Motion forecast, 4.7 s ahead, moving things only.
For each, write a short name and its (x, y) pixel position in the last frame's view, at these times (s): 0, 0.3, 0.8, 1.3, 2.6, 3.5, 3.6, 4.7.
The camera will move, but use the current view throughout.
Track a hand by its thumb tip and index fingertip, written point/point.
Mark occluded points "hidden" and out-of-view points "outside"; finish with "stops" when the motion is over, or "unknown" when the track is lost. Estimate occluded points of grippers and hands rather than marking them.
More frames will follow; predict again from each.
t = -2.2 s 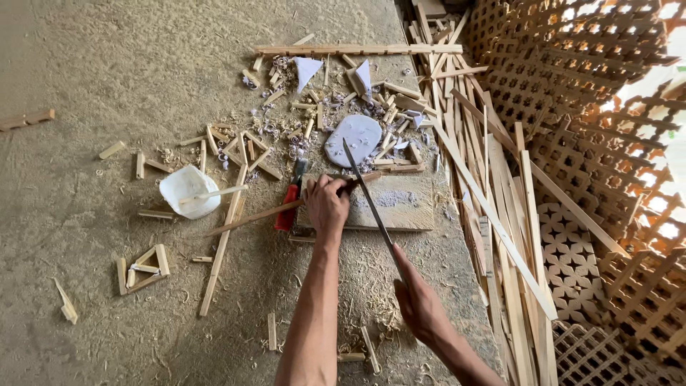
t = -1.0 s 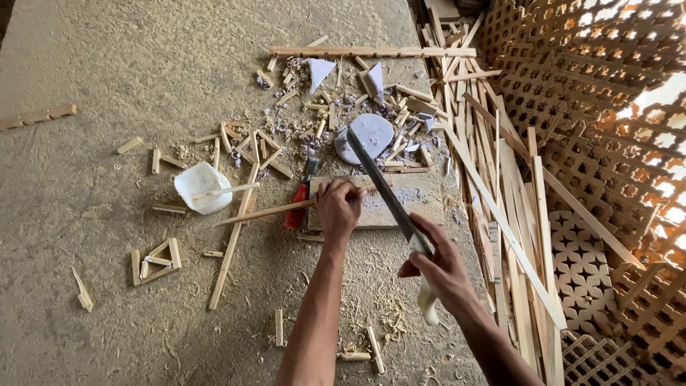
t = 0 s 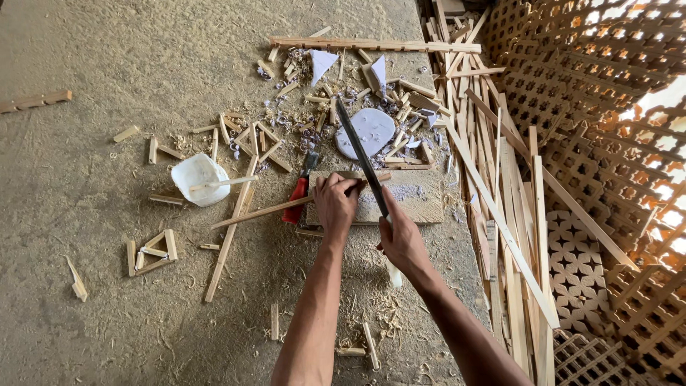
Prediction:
hand saw with white handle: (377, 193) (379, 200) (372, 185) (377, 197) (387, 221) (414, 222) (406, 207) (377, 195)
right hand: (383, 221)/(383, 188) (385, 232)/(382, 198) (379, 214)/(376, 179) (385, 233)/(380, 198) (397, 268)/(398, 234) (423, 268)/(429, 231) (415, 257)/(429, 212) (384, 229)/(382, 197)

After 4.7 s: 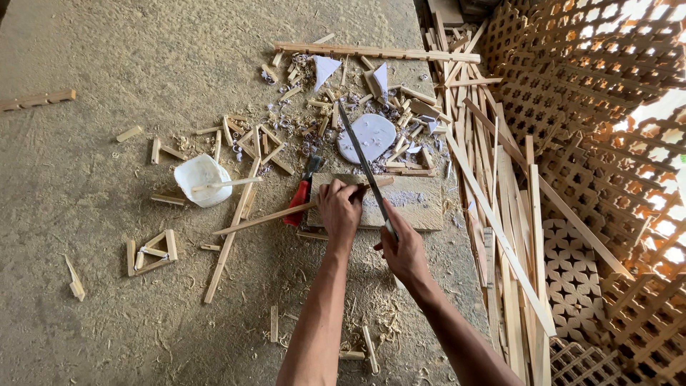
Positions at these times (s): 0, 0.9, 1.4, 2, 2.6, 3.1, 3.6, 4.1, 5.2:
hand saw with white handle: (378, 197) (375, 187) (378, 194) (388, 215) (380, 199) (386, 207) (400, 213) (416, 241) (418, 238)
left hand: (359, 197)/(359, 191) (366, 188)/(362, 187) (364, 190)/(361, 187) (361, 191)/(355, 184) (360, 194)/(359, 188) (367, 187)/(362, 186) (367, 193)/(361, 190) (372, 205)/(367, 198) (372, 201)/(364, 197)
right hand: (385, 231)/(384, 199) (380, 221)/(381, 189) (384, 224)/(383, 191) (399, 253)/(397, 223) (393, 243)/(388, 207) (382, 238)/(390, 213) (413, 257)/(414, 228) (419, 283)/(418, 273) (425, 280)/(429, 280)

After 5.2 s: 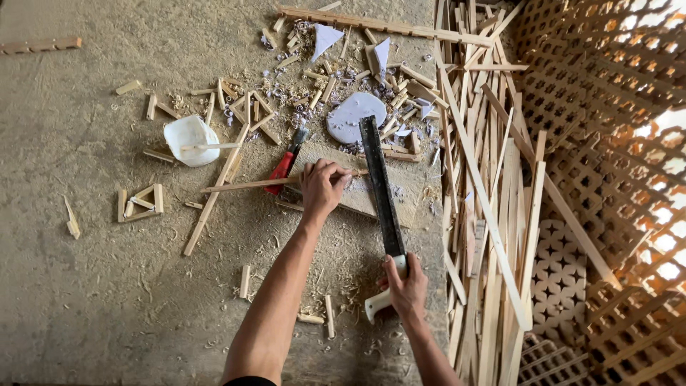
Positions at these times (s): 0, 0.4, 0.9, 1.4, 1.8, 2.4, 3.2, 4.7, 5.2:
hand saw with white handle: (388, 220) (394, 220) (396, 221) (394, 209) (369, 185) (362, 173) (364, 191) (395, 223) (374, 186)
left hand: (351, 178)/(344, 174) (349, 167)/(349, 166) (355, 169)/(351, 165) (355, 169)/(352, 164) (353, 169)/(351, 165) (350, 171)/(350, 165) (355, 168)/(349, 162) (353, 168)/(349, 160) (352, 162)/(346, 167)
right hand: (388, 260)/(393, 260) (391, 262)/(393, 266) (391, 260)/(393, 266) (392, 248)/(399, 238) (367, 218)/(377, 200) (361, 207)/(367, 176) (362, 239)/(371, 210) (392, 268)/(406, 237) (374, 223)/(382, 199)

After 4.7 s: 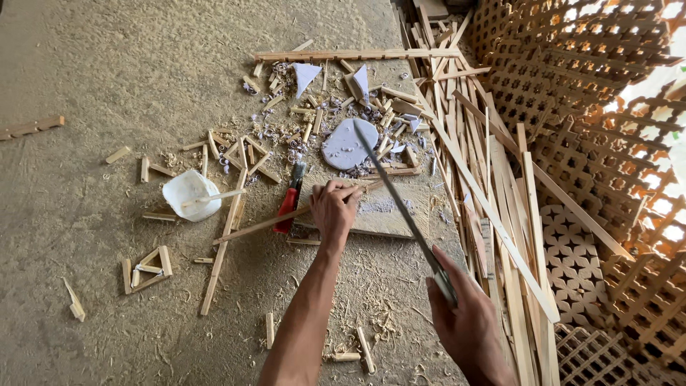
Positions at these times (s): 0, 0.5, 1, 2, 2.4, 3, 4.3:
hand saw with white handle: (420, 240) (385, 207) (370, 196) (368, 191) (384, 227) (376, 208) (408, 265)
thin wooden strip: (299, 212) (292, 215) (298, 214) (300, 212) (302, 213) (301, 213) (284, 198)
flat wooden block: (363, 208) (363, 208) (363, 208) (363, 208) (363, 208) (363, 208) (354, 232)
left hand: (358, 193)/(352, 186) (356, 188)/(351, 194) (358, 192)/(354, 192) (352, 192)/(354, 190) (360, 191)/(355, 188) (359, 191)/(354, 188) (346, 174)/(346, 165)
right hand: (429, 287)/(435, 252) (394, 244)/(396, 219) (379, 230)/(377, 200) (372, 222)/(368, 188) (397, 271)/(393, 242) (388, 241)/(383, 213) (423, 318)/(426, 287)

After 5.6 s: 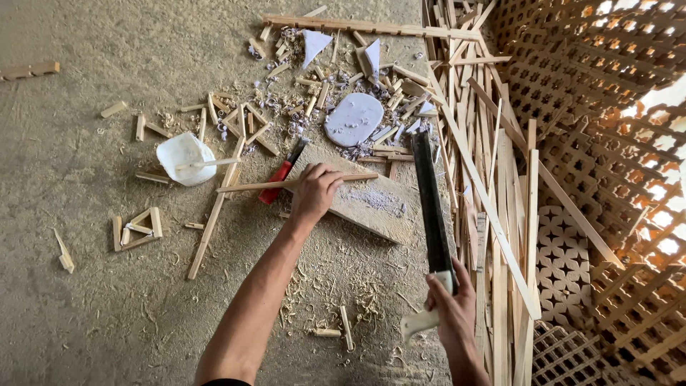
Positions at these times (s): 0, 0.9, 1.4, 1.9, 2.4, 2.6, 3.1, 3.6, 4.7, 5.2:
hand saw with white handle: (436, 235) (423, 194) (371, 176) (371, 176) (369, 173) (373, 177) (371, 178) (378, 198) (377, 191) (374, 189)
thin wooden strip: (298, 183) (312, 185) stops
left hand: (342, 180)/(340, 174) (355, 176)/(354, 171) (355, 180)/(352, 176) (356, 177)/(353, 177) (359, 175)/(352, 176) (356, 175)/(351, 175) (355, 176)/(353, 175) (356, 176)/(353, 175) (358, 174)/(353, 171) (357, 172)/(351, 168)
right hand: (430, 278)/(445, 254) (412, 238)/(428, 214) (376, 219)/(376, 182) (381, 222)/(375, 181) (376, 213)/(374, 173) (375, 221)/(375, 180) (379, 223)/(376, 182) (387, 249)/(381, 210) (382, 232)/(385, 199) (382, 234)/(381, 200)

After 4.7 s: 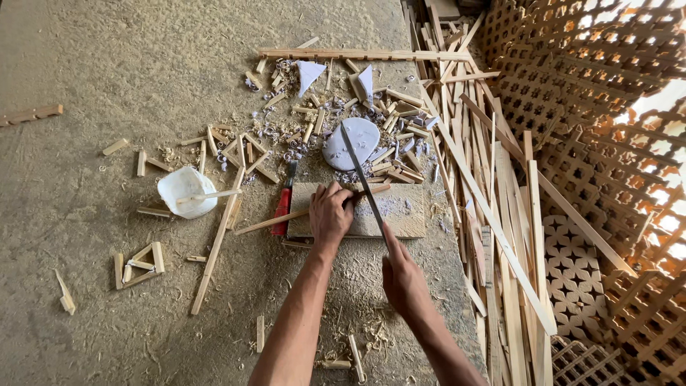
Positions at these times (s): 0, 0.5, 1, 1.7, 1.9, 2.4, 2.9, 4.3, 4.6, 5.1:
hand saw with white handle: (377, 216) (374, 214) (402, 267) (406, 227) (399, 223) (381, 207) (373, 200) (366, 194) (372, 209) (367, 194)
right hand: (385, 256)/(386, 223) (385, 258)/(381, 224) (408, 314)/(413, 276) (411, 266)/(411, 247) (402, 257)/(396, 246) (389, 243)/(392, 230) (379, 233)/(383, 217) (372, 226)/(373, 192) (382, 257)/(380, 221) (374, 226)/(372, 190)

